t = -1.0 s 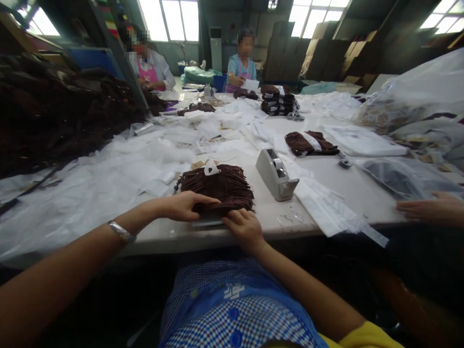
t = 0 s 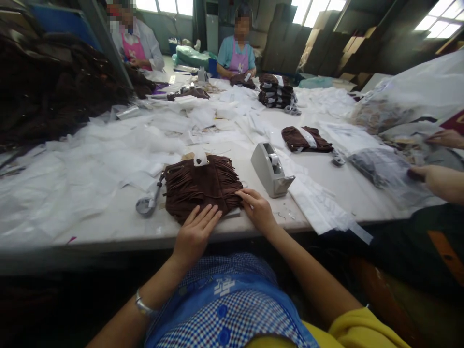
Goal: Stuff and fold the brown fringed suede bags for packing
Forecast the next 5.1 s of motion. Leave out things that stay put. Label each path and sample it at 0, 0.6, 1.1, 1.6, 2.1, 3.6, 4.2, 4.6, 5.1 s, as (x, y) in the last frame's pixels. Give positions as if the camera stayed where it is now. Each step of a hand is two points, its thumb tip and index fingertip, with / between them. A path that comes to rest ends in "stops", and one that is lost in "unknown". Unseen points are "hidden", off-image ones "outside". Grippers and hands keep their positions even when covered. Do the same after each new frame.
brown fringed suede bag: (203, 189) (206, 186) (203, 186) (202, 183) (204, 178) (203, 177) (205, 179) (207, 178) (212, 179)
folded white stuffing pad: (231, 213) hidden hidden hidden (218, 196) (225, 205) hidden hidden hidden
left hand: (209, 223)/(222, 211) (217, 216)/(221, 210) (215, 215)/(222, 207) (219, 214)/(219, 207) (211, 196)/(209, 185) (223, 199)/(222, 187) (220, 203)/(224, 202) (218, 203)/(230, 189) (216, 205)/(232, 192)
right hand: (245, 199)/(236, 193) (239, 211)/(229, 206) (235, 215)/(225, 212) (235, 203)/(231, 193) (232, 191)/(233, 177) (231, 194)/(234, 177) (233, 191)/(232, 176) (236, 197)/(241, 171) (241, 192)/(237, 197)

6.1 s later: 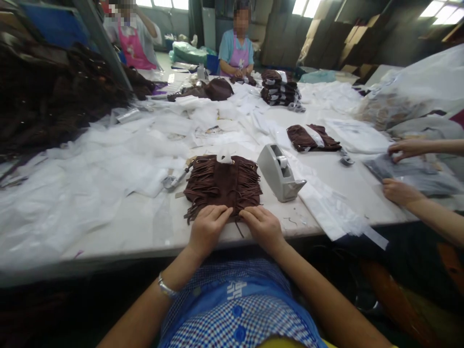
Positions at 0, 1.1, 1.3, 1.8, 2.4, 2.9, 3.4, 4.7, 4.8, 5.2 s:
brown fringed suede bag: (223, 187) (220, 182) (219, 180) (221, 179) (219, 181) (219, 178) (215, 176) (216, 178) stops
white tissue paper strip: hidden hidden hidden hidden hidden (286, 161) (238, 175) (219, 175) stops
left hand: (225, 219)/(232, 210) (226, 209)/(229, 205) (225, 207)/(229, 203) (221, 212)/(232, 203) (221, 211)/(231, 201) (227, 203)/(229, 197) (217, 204)/(234, 188) (212, 199)/(226, 194) (211, 199)/(227, 194) (218, 198)/(224, 199)
right hand: (244, 219)/(236, 213) (249, 203)/(243, 198) (254, 199)/(245, 194) (244, 208)/(232, 205) (296, 159)/(296, 160) (277, 134)/(276, 121) (226, 194)/(222, 180) (217, 133)/(212, 134) (216, 140)/(213, 145) (213, 152)/(212, 155)

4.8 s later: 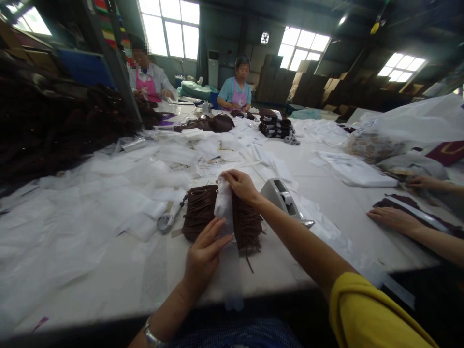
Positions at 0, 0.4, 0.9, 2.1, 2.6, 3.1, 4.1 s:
brown fringed suede bag: (222, 218) (222, 219) (223, 220) (220, 217) (216, 208) (216, 211) (222, 222)
white tissue paper strip: (225, 211) (222, 208) (222, 207) (219, 204) (210, 199) (216, 202) (222, 216)
left hand: (215, 244)/(233, 239) (222, 240)/(228, 241) (218, 251)/(237, 227) (224, 241)/(238, 231) (211, 235)/(228, 220) (214, 235)/(226, 211) (224, 255)/(236, 240)
right hand: (222, 177)/(218, 180) (218, 187)/(216, 188) (221, 180)/(223, 176) (229, 176)/(219, 173) unknown

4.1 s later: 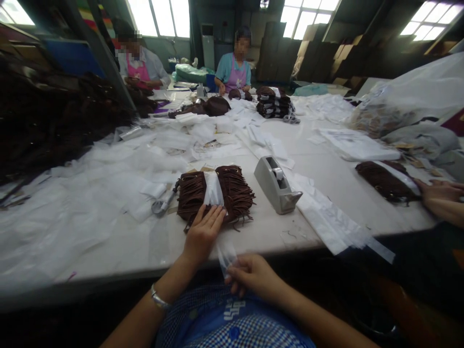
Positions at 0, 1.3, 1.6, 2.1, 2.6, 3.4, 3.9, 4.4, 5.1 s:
left hand: (217, 224)/(227, 211) (209, 231)/(217, 217) (208, 229)/(207, 210) (212, 225)/(212, 209) (211, 221)/(201, 196) (210, 218)/(205, 195) (212, 223)/(220, 214) (207, 223)/(220, 212) (208, 224)/(220, 213)
right hand: (225, 269)/(228, 280) (231, 224)/(225, 204) (219, 207)/(216, 191) (217, 202)/(214, 187) (216, 201)/(210, 187) (216, 202)/(207, 191) (215, 202)/(208, 191) (289, 176)/(288, 168) (308, 186)/(304, 188)

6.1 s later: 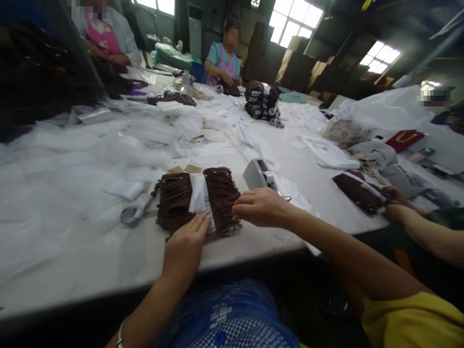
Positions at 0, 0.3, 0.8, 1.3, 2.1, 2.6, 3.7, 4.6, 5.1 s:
brown fringed suede bag: (198, 202) (197, 204) (200, 204) (201, 202) (206, 220) (206, 220) (202, 221) stops
white tissue paper strip: (200, 197) (197, 194) (200, 198) (201, 200) (202, 219) (202, 217) (203, 222) stops
left hand: (195, 231)/(210, 218) (197, 229)/(209, 218) (196, 229)/(209, 218) (172, 246)/(179, 233) (184, 237)/(186, 234) (183, 250)/(190, 245) (151, 226)/(158, 224) (155, 236)/(166, 226) (129, 259)/(138, 252)
right hand: (235, 216)/(235, 216) (204, 207)/(208, 205) (198, 181)/(205, 175) (221, 228)/(207, 225) (229, 255)/(213, 247) (220, 257)/(208, 244) (244, 199)/(235, 199) (260, 208)/(251, 206) (257, 222)/(252, 223)

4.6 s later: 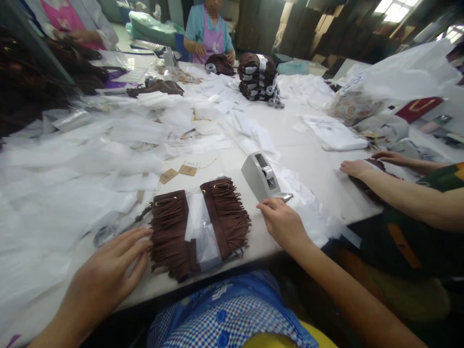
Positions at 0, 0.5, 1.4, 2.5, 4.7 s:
brown fringed suede bag: (199, 230) (199, 230) (197, 230) (202, 240) (266, 125)
white tissue paper strip: (202, 228) (202, 228) (198, 230) (192, 239) hidden
left hand: (154, 254)/(163, 242) (130, 280)/(138, 271) (142, 249)/(147, 230) (186, 296)/(193, 283) (60, 185)/(79, 183)
right hand: (260, 210)/(251, 208) (258, 227)/(252, 227) (218, 200)/(210, 197) (202, 213)/(212, 209) (237, 158)/(235, 162)

